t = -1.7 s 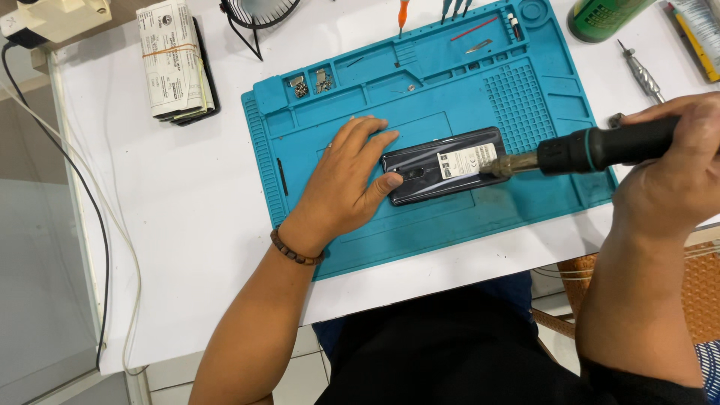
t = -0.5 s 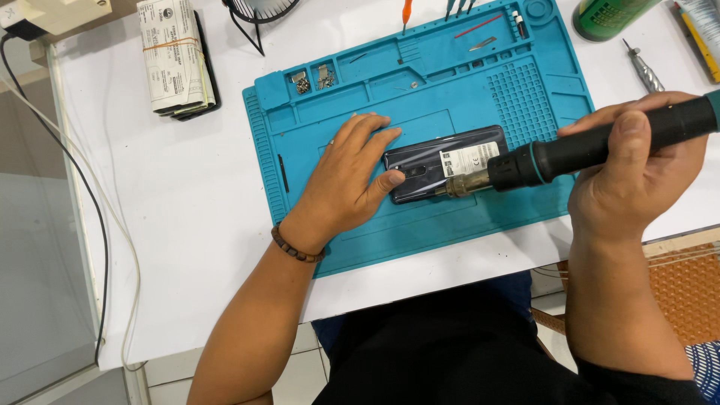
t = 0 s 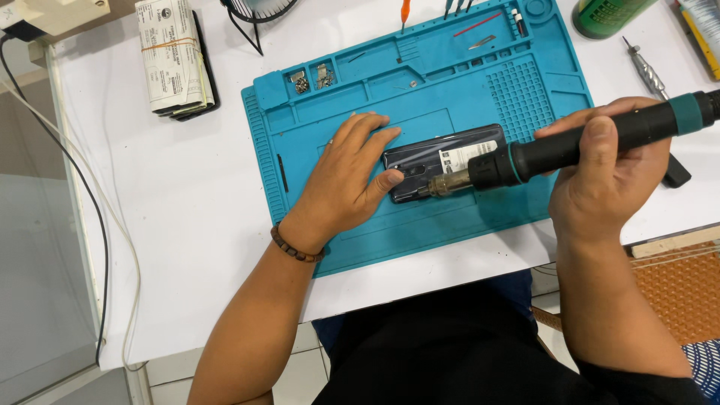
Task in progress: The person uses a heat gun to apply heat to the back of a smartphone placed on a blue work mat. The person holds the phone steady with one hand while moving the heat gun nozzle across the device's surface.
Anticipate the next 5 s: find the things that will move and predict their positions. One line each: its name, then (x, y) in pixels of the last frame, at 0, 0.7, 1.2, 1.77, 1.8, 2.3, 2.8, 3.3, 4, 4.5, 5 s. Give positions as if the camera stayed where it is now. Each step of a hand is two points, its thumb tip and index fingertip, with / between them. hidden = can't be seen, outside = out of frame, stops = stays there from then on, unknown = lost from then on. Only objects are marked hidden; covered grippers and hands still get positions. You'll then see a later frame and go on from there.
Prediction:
black and teal heat gun: (554, 152) (556, 152) (555, 151) (576, 150) (576, 152) (580, 154) (586, 151) (599, 150) (612, 153) (627, 155) (647, 155)
left hand: (396, 176)/(397, 132) (397, 175)/(399, 133) (398, 176)/(399, 133) (414, 189)/(397, 128) (413, 189)/(397, 128) (413, 187)/(399, 127) (408, 181)/(399, 127) (409, 179)/(399, 128) (407, 178)/(399, 128) (410, 180)/(399, 129) (411, 183)/(399, 127)
right hand: (602, 118)/(599, 114) (605, 119)/(600, 115) (606, 121)/(603, 117) (631, 114)/(629, 111) (634, 113)/(631, 111) (640, 117)/(636, 113) (648, 117)/(646, 115) (668, 115)/(658, 111) (690, 113)/(671, 111) (708, 115)/(679, 115) outside/(658, 144)

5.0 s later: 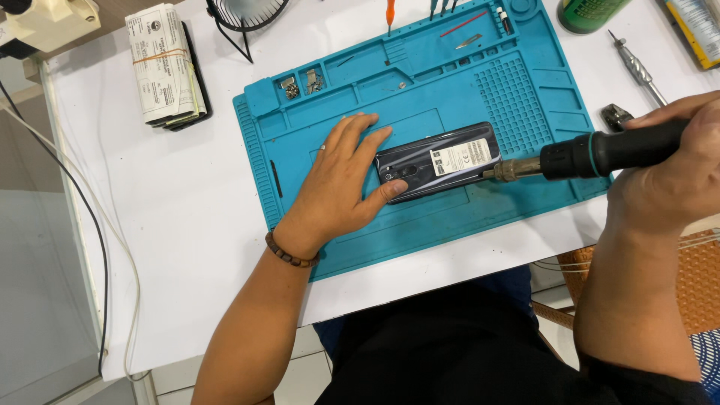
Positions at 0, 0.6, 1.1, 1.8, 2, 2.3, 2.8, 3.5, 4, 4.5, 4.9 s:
black and teal heat gun: (634, 147) (657, 119) (625, 94) (575, 110) (558, 118) (548, 120) (535, 122) (527, 126) (527, 128) (527, 137) (528, 141)
left hand: (402, 184)/(389, 129) (403, 186)/(388, 130) (400, 183)/(388, 130) (387, 178)/(388, 130) stops
right hand: (718, 105)/(646, 136) (708, 80)/(670, 99) (709, 56)/(636, 73) (642, 76)/(637, 73) (620, 88)/(620, 80) (602, 95)/(604, 89) (584, 103)/(592, 91) (571, 107)/(574, 96) (569, 110)/(572, 98) (569, 115)/(568, 107) (572, 117)/(572, 108)

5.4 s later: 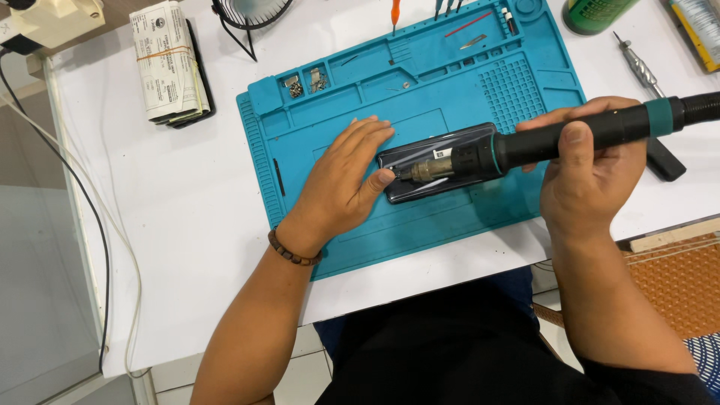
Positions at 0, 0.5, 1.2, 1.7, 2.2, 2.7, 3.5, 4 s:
black and teal heat gun: (533, 145) (542, 146) (565, 145) (570, 147) (579, 148) (597, 146) (623, 146) (648, 144)
right hand: (577, 122)/(578, 114) (589, 119)/(588, 115) (622, 111)/(620, 112) (630, 110)/(623, 114) (640, 110)/(635, 109) (665, 104)/(656, 106) (709, 104)/(676, 112) outside/(659, 127)

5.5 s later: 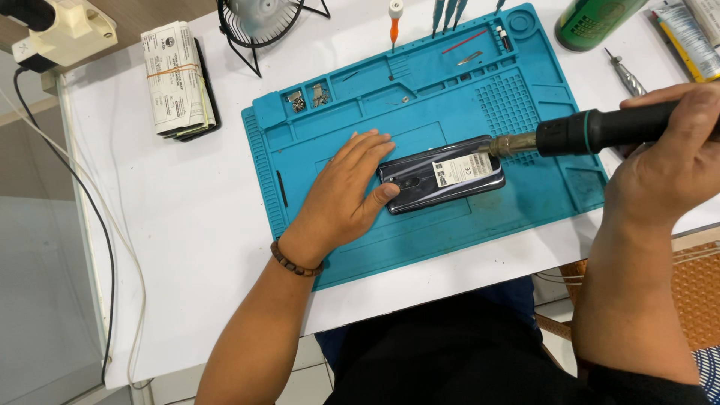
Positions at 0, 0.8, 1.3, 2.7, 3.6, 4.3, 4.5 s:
black and teal heat gun: (628, 125) (561, 137) (539, 144) (567, 163) (589, 164) (602, 164) (608, 163)
left hand: (394, 189)/(393, 145) (394, 190)/(393, 145) (393, 190)/(393, 146) (394, 189)/(393, 145) (416, 202)/(396, 143) (406, 194)/(395, 136) (407, 198)/(395, 138)
right hand: (714, 93)/(632, 111) (618, 116)/(619, 109) (587, 125)/(589, 117) (623, 124)/(616, 126) (654, 124)/(640, 125) (676, 126)/(657, 124) (684, 126)/(667, 120)

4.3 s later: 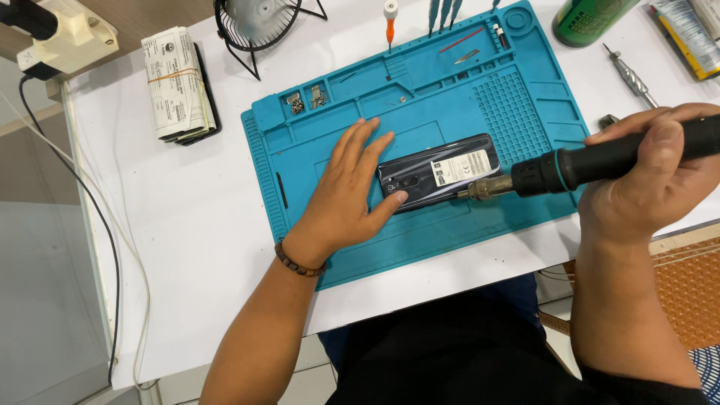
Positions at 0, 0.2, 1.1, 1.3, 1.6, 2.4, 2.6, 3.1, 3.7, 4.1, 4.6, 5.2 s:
black and teal heat gun: (599, 161) (605, 159) (652, 147) (654, 143) (652, 130) (607, 121) (587, 127) (556, 137) (531, 143) (523, 145) (517, 141) (518, 156)
left hand: (404, 194)/(391, 136) (405, 198)/(392, 138) (409, 202)/(393, 140) (410, 202)/(393, 139) (410, 203)/(393, 140) (404, 196)/(393, 142) (399, 190)/(392, 142) (389, 186)/(390, 141) (382, 186)/(390, 143) (375, 185)/(388, 142) stops
right hand: (671, 121)/(653, 119) (680, 121)/(663, 115) outside/(666, 133) outside/(669, 130) outside/(660, 118) (679, 81)/(644, 91) (650, 89)/(644, 92) (610, 104)/(611, 102) (571, 121)/(576, 116) (557, 127)/(565, 118) (549, 127)/(556, 120) (554, 133)/(557, 125)

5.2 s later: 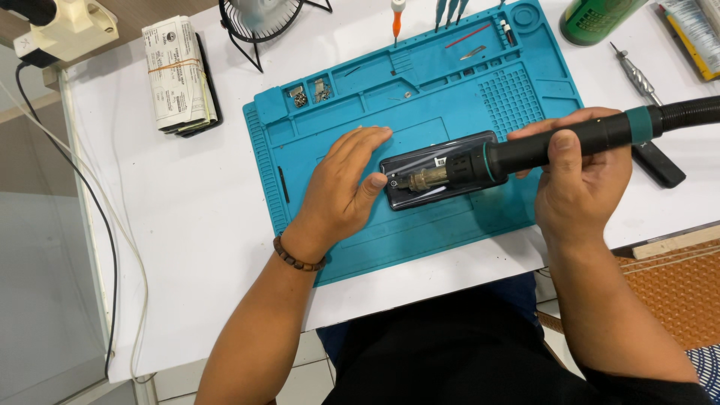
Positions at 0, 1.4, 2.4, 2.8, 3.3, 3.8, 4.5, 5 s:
black and teal heat gun: (525, 153) (532, 166) (565, 159) (582, 153) (608, 158) (637, 150) (661, 134) (648, 115)
right hand: (563, 130)/(566, 122) (572, 135)/(569, 133) (622, 124)/(618, 123) (644, 120)/(639, 119) (679, 118)/(660, 119) (718, 116)/(649, 138) outside/(667, 127) outside/(677, 89)

